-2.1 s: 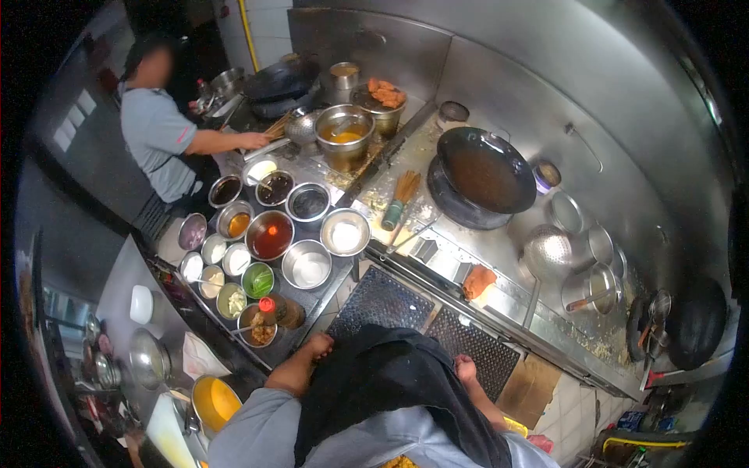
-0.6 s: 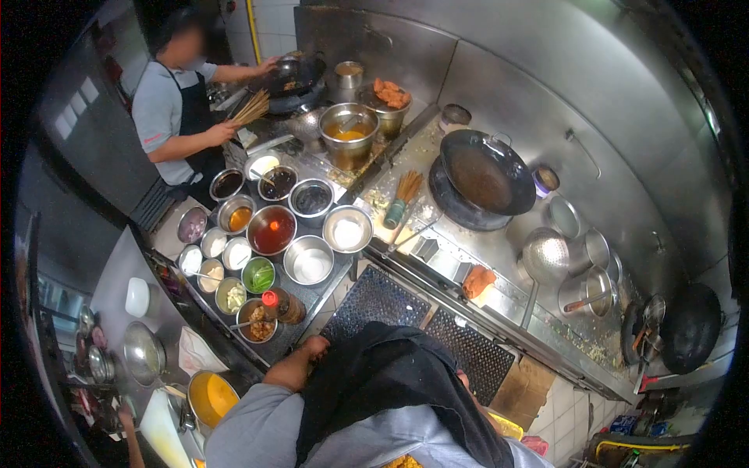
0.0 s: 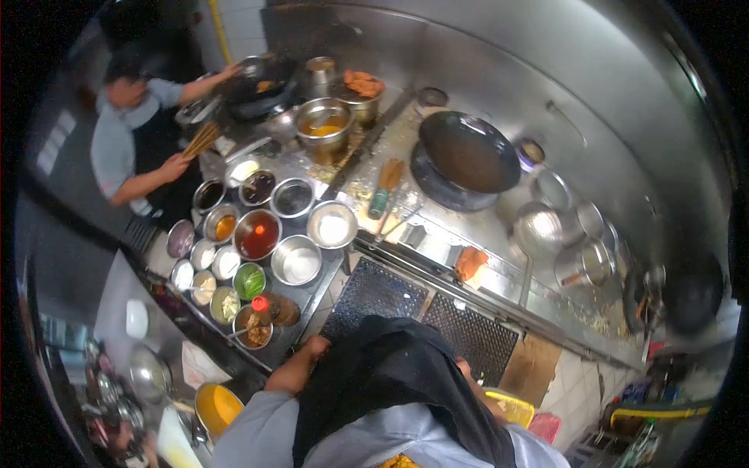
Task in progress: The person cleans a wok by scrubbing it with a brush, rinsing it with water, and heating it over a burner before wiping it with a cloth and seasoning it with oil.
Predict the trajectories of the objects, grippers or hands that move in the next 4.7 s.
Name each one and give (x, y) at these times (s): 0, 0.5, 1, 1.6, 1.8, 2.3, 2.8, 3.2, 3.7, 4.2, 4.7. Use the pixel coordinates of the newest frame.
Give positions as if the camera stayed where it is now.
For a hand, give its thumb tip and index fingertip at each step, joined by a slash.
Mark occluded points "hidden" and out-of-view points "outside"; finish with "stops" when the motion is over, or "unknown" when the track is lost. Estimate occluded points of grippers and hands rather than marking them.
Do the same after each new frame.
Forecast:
orange cloth: (470, 262) (470, 262) (469, 263) (493, 264) (470, 290) (423, 288) (403, 289) (407, 295) (469, 276) (555, 314) (550, 305)
long steel ladle with wooden handle: (588, 271) (588, 271) (588, 271) (588, 271) (588, 271) (588, 271) (588, 271) (588, 271) (588, 271) (588, 271) (597, 258)
left hand: (328, 341)/(333, 343) (324, 341)/(329, 342) (324, 331)/(325, 334) (381, 287)/(387, 283) (424, 276)/(429, 265) (405, 277)/(403, 266) (399, 284)/(393, 272) (393, 281)/(396, 266) (467, 266)/(464, 249) (573, 271)/(570, 262) (572, 273)/(573, 268)
right hand: (449, 356)/(450, 358) (447, 356)/(446, 357) (473, 264)/(478, 264) (500, 264)/(496, 252) (483, 284)/(461, 266) (419, 282)/(430, 262) (402, 293)/(416, 265) (426, 291)/(414, 273) (478, 276)/(495, 260) (557, 308)/(554, 299) (555, 300)/(547, 295)

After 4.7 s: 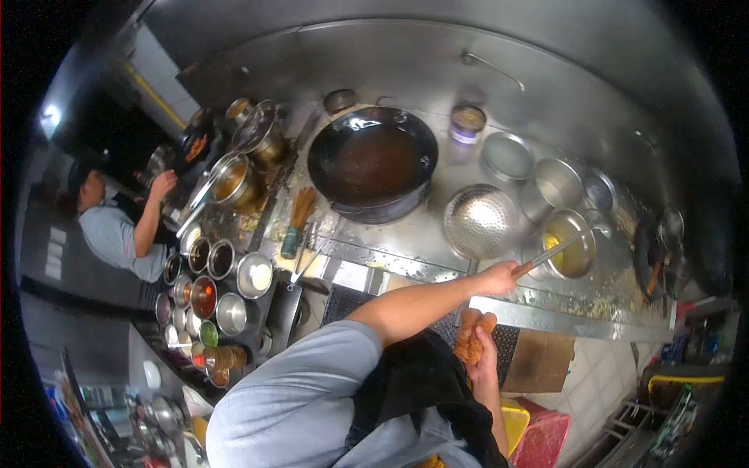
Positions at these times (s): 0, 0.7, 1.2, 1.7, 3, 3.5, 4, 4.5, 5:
black wok: (372, 157) (372, 157) (372, 157) (372, 157) (363, 153) (320, 120) (295, 100) (289, 95) (287, 93)
orange cloth: (473, 335) (341, 246) (318, 240) (343, 241) (348, 207) (309, 173) (282, 140) (277, 131) (277, 127)
long steel ladle with wooden handle: (557, 248) (317, 152) (235, 171) (234, 158) (295, 104) (246, 86) (224, 83) (219, 85) (218, 85)
left hand: (513, 281)/(517, 272) (284, 250)/(286, 233) (238, 231)/(241, 218) (238, 230)/(240, 217) (269, 129)/(275, 127) (222, 117)/(231, 111) (211, 110)/(217, 106) (210, 111)/(214, 109) (211, 111)/(211, 111)
right hand: (479, 327)/(474, 318) (347, 231)/(341, 233) (319, 224)/(317, 230) (352, 224)/(344, 228) (348, 197)/(352, 194) (307, 161)/(314, 157) (281, 129)/(284, 127) (274, 119)/(279, 118) (273, 118)/(280, 116)

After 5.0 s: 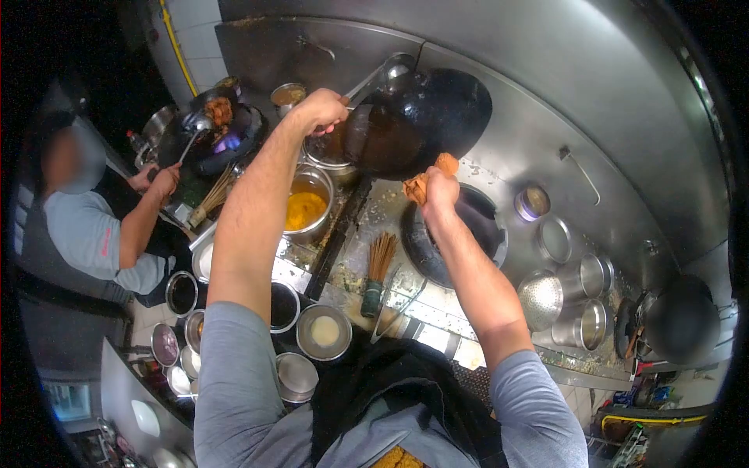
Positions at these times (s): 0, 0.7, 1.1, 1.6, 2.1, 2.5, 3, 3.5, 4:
black wok: (417, 124) (417, 105) (403, 92) (456, 162) (471, 235) (469, 229) stops
orange cloth: (428, 179) (428, 160) (419, 152) (486, 232) (466, 293) (520, 348) (545, 406) (485, 355) (474, 355)
long steel ladle with wooden handle: (369, 80) (363, 72) (349, 71) (388, 87) (510, 205) (572, 262) (582, 277) (567, 309) (446, 287)
left hand: (346, 113)/(344, 113) (347, 112)/(349, 109) (344, 119)/(346, 114) (357, 149)/(356, 122) (464, 280)/(465, 244) (550, 295)/(550, 272) (575, 281)/(573, 281) (542, 329)/(544, 327) (417, 349)/(412, 321)
right hand: (430, 167)/(431, 165) (426, 148)/(433, 149) (414, 149)/(430, 147) (488, 220)/(487, 214) (480, 286)/(479, 283) (541, 340)/(532, 335) (560, 398)/(558, 394) (498, 355)/(499, 344) (488, 368)/(505, 359)

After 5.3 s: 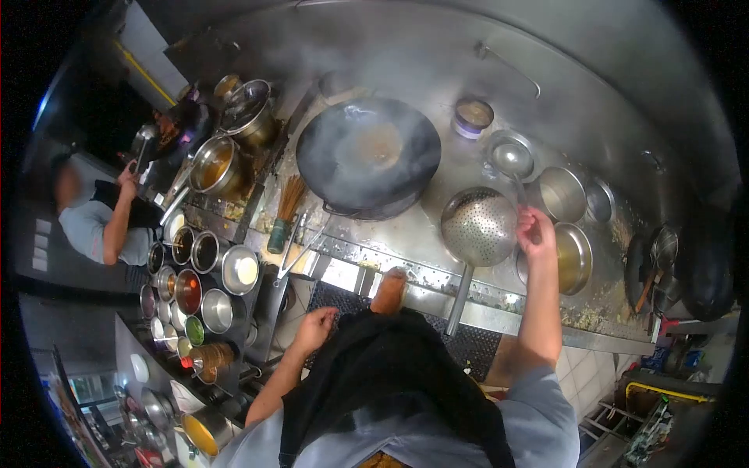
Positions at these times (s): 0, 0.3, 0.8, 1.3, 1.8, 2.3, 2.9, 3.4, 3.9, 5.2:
long steel ladle with wooden handle: (518, 187) (485, 212) (363, 246) (340, 265) (327, 263) (331, 257) (399, 242) (566, 291) (542, 283) (542, 283)
bamboo wok brush with green handle: (284, 215) (284, 215) (284, 215) (284, 215) (284, 215) (284, 215) (284, 212) (291, 211) (264, 200) (235, 150)
left hand: (331, 315)/(334, 309) (312, 271)/(317, 266) (288, 264)/(294, 261) (287, 261)/(293, 258) (283, 262)/(289, 259) (282, 261)/(288, 258) (276, 244)/(280, 240) (285, 243)/(272, 223) (254, 228)/(261, 223) (203, 202)/(203, 175)
right hand: (530, 205)/(524, 205) (515, 251)/(495, 239) (387, 330)/(375, 309) (349, 359)/(350, 332) (334, 358)/(339, 331) (331, 353)/(342, 327) (379, 345)/(401, 318) (531, 319)/(549, 318) (347, 213)/(352, 198) (345, 182)/(359, 191)

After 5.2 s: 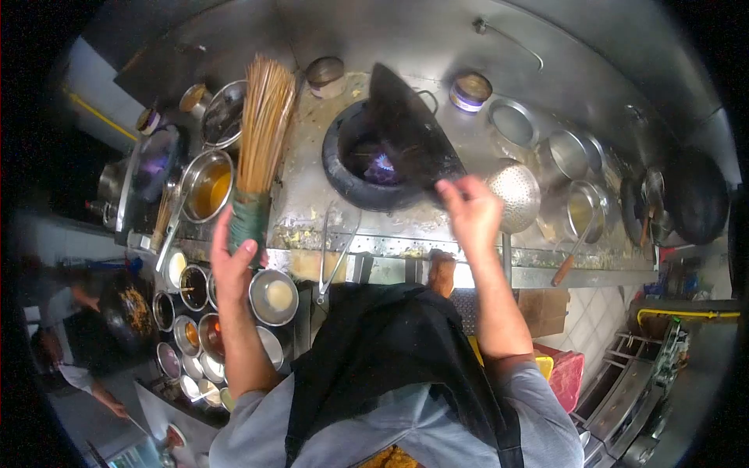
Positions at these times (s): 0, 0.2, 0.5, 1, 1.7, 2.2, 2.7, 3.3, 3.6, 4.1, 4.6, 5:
black wok: (414, 131) (399, 158) (386, 144) stops
long steel ladle with wooden handle: (580, 239) (580, 239) (580, 239) (580, 239) (580, 239) (580, 239) (583, 236) (575, 230) (563, 233) (582, 222) (543, 117) (524, 141)
bamboo wok brush with green handle: (259, 161) (242, 60) (318, 15) (341, 75) (410, 138) (294, 96) (310, 222) (311, 231) stops
left hand: (253, 237)/(232, 200) (232, 124)/(205, 87) (339, 43)/(312, 31) (339, 97)/(330, 78) (398, 167)/(392, 145) (295, 128)/(278, 114) (316, 260)/(298, 239) (340, 306)/(333, 296) (360, 350)/(357, 344) (333, 333)/(333, 329) (323, 353)/(323, 347) (326, 349)/(325, 343)
right hand: (441, 180)/(453, 187) (395, 223)/(407, 224) (376, 208)/(378, 208) (376, 210)/(382, 212) (380, 210)/(383, 210) (413, 229)/(414, 210) (580, 265)/(578, 269) (562, 240)/(559, 244) (545, 290)/(540, 291) (571, 242)/(565, 239) (553, 148)/(550, 145) (536, 206)/(534, 199)

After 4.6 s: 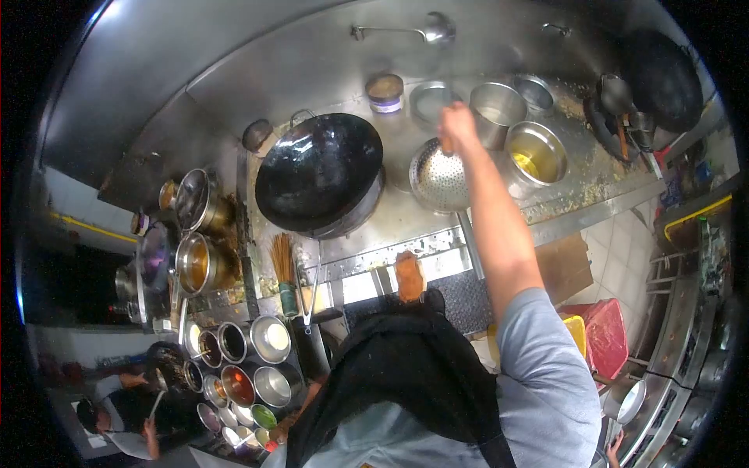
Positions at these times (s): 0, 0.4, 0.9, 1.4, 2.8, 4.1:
long steel ladle with wooden handle: (446, 82) (430, 115) (460, 110) (527, 156) (534, 176) (459, 119)
left hand: (334, 378)/(333, 373) (335, 374)/(334, 369) (331, 366)/(331, 360) (339, 371)/(339, 368) (310, 391)/(311, 386) (363, 346)/(365, 344)
right hand: (444, 107)/(445, 105) (441, 172)/(440, 166) (466, 147)/(466, 142) (509, 194)/(522, 183) (456, 280)/(453, 282) (468, 118)/(467, 120)

